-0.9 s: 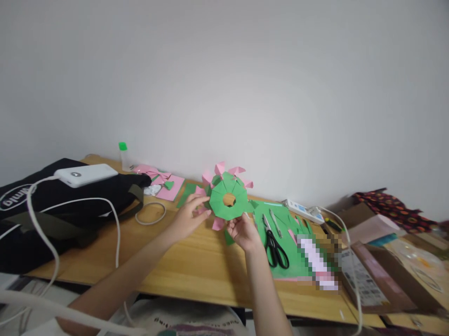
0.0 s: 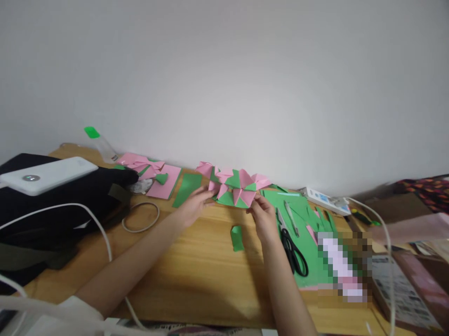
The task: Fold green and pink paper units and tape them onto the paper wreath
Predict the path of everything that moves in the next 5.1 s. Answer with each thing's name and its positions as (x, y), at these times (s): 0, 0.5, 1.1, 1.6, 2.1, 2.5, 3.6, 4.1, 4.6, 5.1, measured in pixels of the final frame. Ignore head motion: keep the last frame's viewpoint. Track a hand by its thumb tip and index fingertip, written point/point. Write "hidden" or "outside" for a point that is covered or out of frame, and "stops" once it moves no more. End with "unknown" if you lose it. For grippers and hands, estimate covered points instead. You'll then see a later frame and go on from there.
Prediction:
pink and green paper wreath: (234, 189) (232, 190) (233, 183) (234, 179) (241, 185) (239, 186) (222, 202) (225, 195) (227, 192) (227, 197)
left hand: (216, 190)/(217, 187) (215, 191)/(215, 187) (215, 191)/(212, 196) (213, 191)/(218, 198) (212, 196)/(210, 187) (215, 198)/(213, 202) (164, 217)/(165, 220) (194, 201)/(205, 199) (203, 202)/(202, 192) (210, 235)/(213, 229)
right hand: (248, 198)/(246, 196) (246, 199)/(247, 201) (247, 198)/(248, 196) (249, 203)/(257, 192) (253, 207)/(252, 207) (250, 213)/(246, 210) (236, 218)/(231, 209) (236, 203)/(231, 202) (237, 207)/(234, 198) (233, 250)/(236, 249)

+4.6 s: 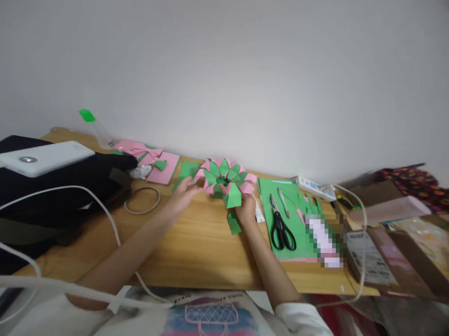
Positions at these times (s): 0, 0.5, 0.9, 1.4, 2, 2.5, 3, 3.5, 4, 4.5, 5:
folded green paper unit: (234, 223) (235, 226) (218, 230) (213, 232) (222, 222) (220, 235) (224, 228) (225, 225) (225, 229) (227, 227) (226, 224)
left hand: (203, 187)/(201, 178) (210, 217)/(213, 212) (214, 228)/(215, 232) (211, 224)/(212, 228) (218, 218)/(217, 216) (221, 223)/(222, 230) (222, 225)/(222, 232) (223, 227)/(225, 220) (224, 225)/(224, 222) (225, 232)/(230, 222) (225, 208)/(221, 222)
right hand: (235, 192)/(232, 185) (231, 231)/(234, 230) (220, 238)/(218, 243) (217, 230)/(216, 230) (226, 222)/(224, 222) (226, 222)/(224, 228) (230, 217)/(226, 223) (233, 214)/(229, 213) (232, 220)/(230, 232) (234, 218)/(233, 234) (234, 224)/(230, 216)

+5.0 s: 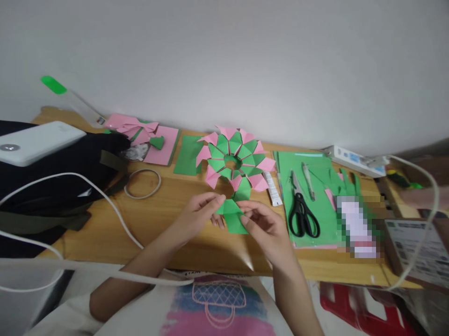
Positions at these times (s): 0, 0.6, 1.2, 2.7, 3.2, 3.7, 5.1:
pink and green paper wreath: (234, 161) (234, 161) (234, 161) (234, 161) (234, 161) (234, 161) (228, 179)
folded green paper unit: (232, 216) (234, 207) (232, 207) (225, 209) (224, 210) (215, 192) (179, 193)
left hand: (230, 197)/(226, 211) (232, 209)/(230, 206) (228, 208)/(225, 196) (222, 208)/(218, 213) (219, 208)/(220, 206) (210, 194)/(211, 191) (185, 191)/(191, 184)
right hand: (241, 216)/(237, 205) (257, 212)/(248, 197) (239, 221)/(240, 209) unknown

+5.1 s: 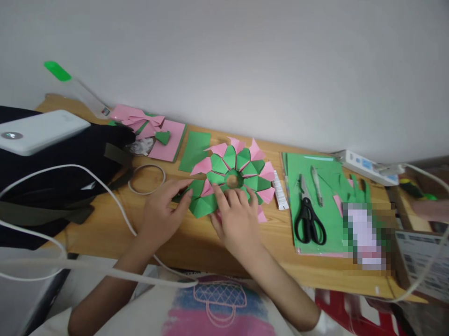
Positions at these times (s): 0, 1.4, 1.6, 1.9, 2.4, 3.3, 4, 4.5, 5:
pink and green paper wreath: (234, 180) (245, 179) (244, 179) (244, 179) (245, 178) stops
folded green paper unit: (184, 192) (228, 170) (227, 173) (225, 183) (220, 174) (210, 180) (215, 186) (213, 184) (213, 183)
left hand: (191, 191)/(197, 184) (223, 174)/(231, 154) (224, 171)/(229, 149) (228, 180)/(237, 173) (219, 170)/(220, 168) (198, 189)/(194, 179) (213, 197)/(211, 175) (204, 190)/(198, 179) (204, 191)/(197, 179)
right hand: (213, 210)/(212, 185) (234, 210)/(232, 182) (236, 209)/(233, 181) (237, 209)/(234, 182) (239, 208)/(236, 181) (257, 197)/(249, 172) (254, 201)/(248, 175) stops

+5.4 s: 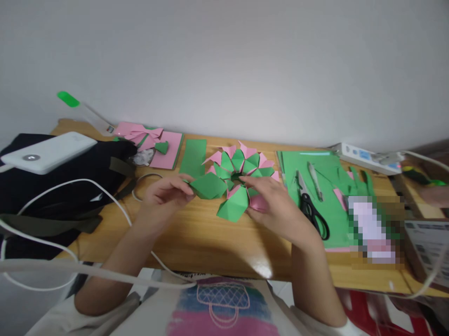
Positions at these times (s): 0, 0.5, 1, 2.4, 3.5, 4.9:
folded green paper unit: (208, 186) (211, 190) (221, 201) (219, 216) (220, 216) (221, 204)
left hand: (197, 195)/(189, 193) (203, 204)/(187, 205) (209, 212)/(194, 216) (221, 214)/(214, 214) (224, 215)/(222, 221) (222, 209)/(227, 209)
right hand: (249, 203)/(237, 180) (240, 230)/(234, 194) (231, 210)/(230, 186) (232, 212)/(232, 194) (238, 208)/(227, 198) (235, 205)/(231, 201)

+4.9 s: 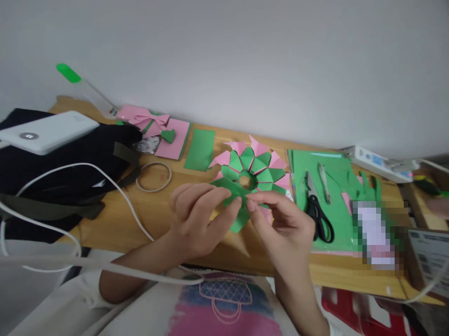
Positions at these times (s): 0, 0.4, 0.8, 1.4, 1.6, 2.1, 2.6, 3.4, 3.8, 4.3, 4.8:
folded green paper unit: (234, 202) (231, 227) (237, 231) (237, 226) (238, 224) (238, 224) (238, 223) (237, 224) (237, 227) (238, 226) (232, 224)
left hand: (234, 207)/(240, 208) (239, 199)/(243, 202) (242, 210)/(241, 219) (242, 205)/(243, 212) (240, 202)/(242, 210) (237, 201)/(241, 210) (237, 201)/(240, 209) (240, 200)/(241, 206) (244, 200)/(246, 208) (242, 201)/(247, 206) (238, 204)/(239, 207)
right hand: (250, 205)/(246, 200) (253, 214)/(241, 188) (253, 211)/(245, 193) (250, 208)/(247, 206) (249, 208)/(246, 204) (251, 208)/(245, 202) (252, 210)/(245, 204) (254, 211)/(240, 209) (253, 212)/(251, 207) (251, 206)/(251, 208) (245, 204)/(243, 207)

